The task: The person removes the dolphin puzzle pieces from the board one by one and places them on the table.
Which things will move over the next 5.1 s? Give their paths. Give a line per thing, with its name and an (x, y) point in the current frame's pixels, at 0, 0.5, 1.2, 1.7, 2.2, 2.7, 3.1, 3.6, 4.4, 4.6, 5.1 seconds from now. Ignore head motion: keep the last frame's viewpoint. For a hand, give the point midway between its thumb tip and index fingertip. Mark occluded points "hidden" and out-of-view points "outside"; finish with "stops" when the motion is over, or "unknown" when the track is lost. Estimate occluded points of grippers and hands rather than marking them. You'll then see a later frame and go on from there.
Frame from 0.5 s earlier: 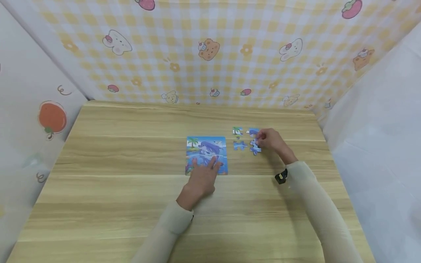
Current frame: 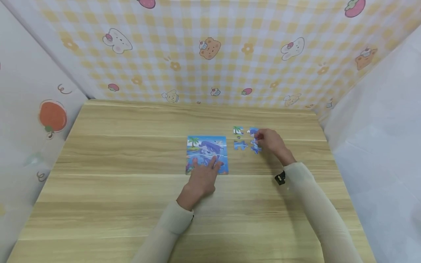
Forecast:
blue dolphin tail edge puzzle piece: (223, 153) (223, 153) (221, 154) (221, 153) (218, 153) (226, 148) (241, 145) (257, 147) (270, 147) stops
right hand: (255, 140) (249, 135) (215, 152) (216, 152) (216, 148) (227, 142) (242, 140) (259, 142) (272, 144) stops

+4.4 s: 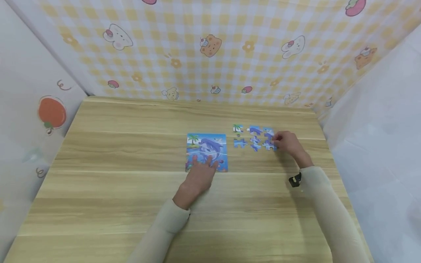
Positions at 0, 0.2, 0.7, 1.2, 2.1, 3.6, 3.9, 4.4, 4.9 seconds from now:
corner puzzle piece with green seaweed: (189, 164) (189, 164) (189, 164) (189, 164) (192, 165) (195, 162) (202, 154) (221, 150) (236, 153)
right hand: (272, 142) (271, 142) (271, 141) (236, 142) (189, 158) (189, 155) (198, 148) (222, 143) (237, 148)

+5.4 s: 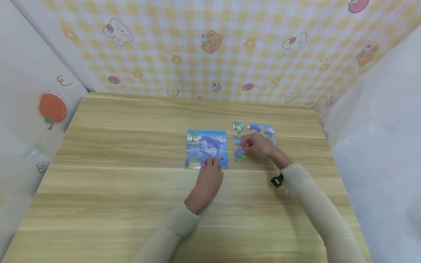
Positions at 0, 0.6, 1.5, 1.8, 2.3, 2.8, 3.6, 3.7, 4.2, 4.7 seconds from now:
blue edge puzzle piece with pink coral: (203, 163) (203, 163) (203, 163) (203, 163) (203, 163) (205, 161) (210, 152) (214, 151) (235, 152) (253, 154)
right hand: (240, 151) (240, 150) (238, 151) (222, 146) (199, 153) (197, 157) (204, 143) (207, 143) (228, 144) (247, 150)

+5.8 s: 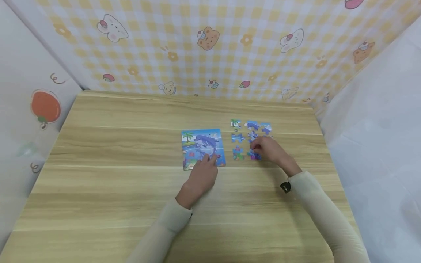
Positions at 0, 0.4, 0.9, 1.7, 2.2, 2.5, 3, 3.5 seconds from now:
blue ocean corner puzzle piece: (221, 160) (221, 160) (221, 160) (217, 159) (217, 157) (220, 156) (250, 152) (267, 156)
left hand: (209, 172) (210, 168) (211, 164) (197, 162) (197, 162) (196, 162) (195, 163) (192, 159)
right hand: (251, 151) (240, 149) (218, 153) (211, 156) (212, 153) (218, 150) (248, 147) (266, 150)

